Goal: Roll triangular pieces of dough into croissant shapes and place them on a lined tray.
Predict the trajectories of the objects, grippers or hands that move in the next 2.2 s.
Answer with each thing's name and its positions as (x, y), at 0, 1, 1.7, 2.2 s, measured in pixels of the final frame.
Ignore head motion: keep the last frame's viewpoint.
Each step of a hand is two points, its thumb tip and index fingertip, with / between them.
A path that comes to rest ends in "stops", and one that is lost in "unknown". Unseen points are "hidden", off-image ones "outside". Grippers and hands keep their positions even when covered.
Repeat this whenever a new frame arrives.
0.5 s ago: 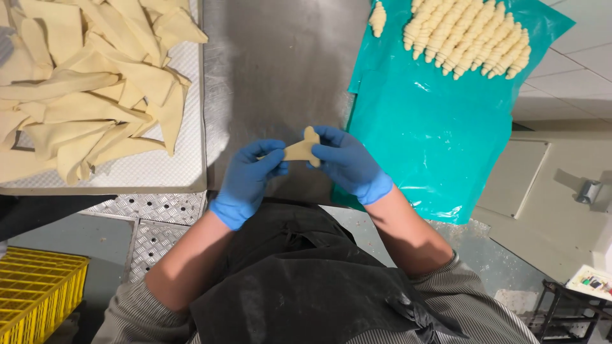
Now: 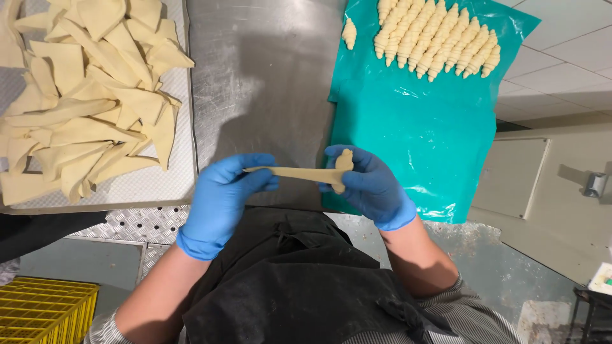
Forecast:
pale croissant dough piece: (330, 174) (325, 171) (324, 168) (319, 167)
left hand: (268, 177)/(275, 164) (267, 170)/(272, 160) (274, 172)/(278, 162) (290, 178)/(294, 169)
right hand: (345, 177)/(331, 155) (334, 178)/(317, 151) (335, 170)/(320, 147) (332, 168)/(317, 146)

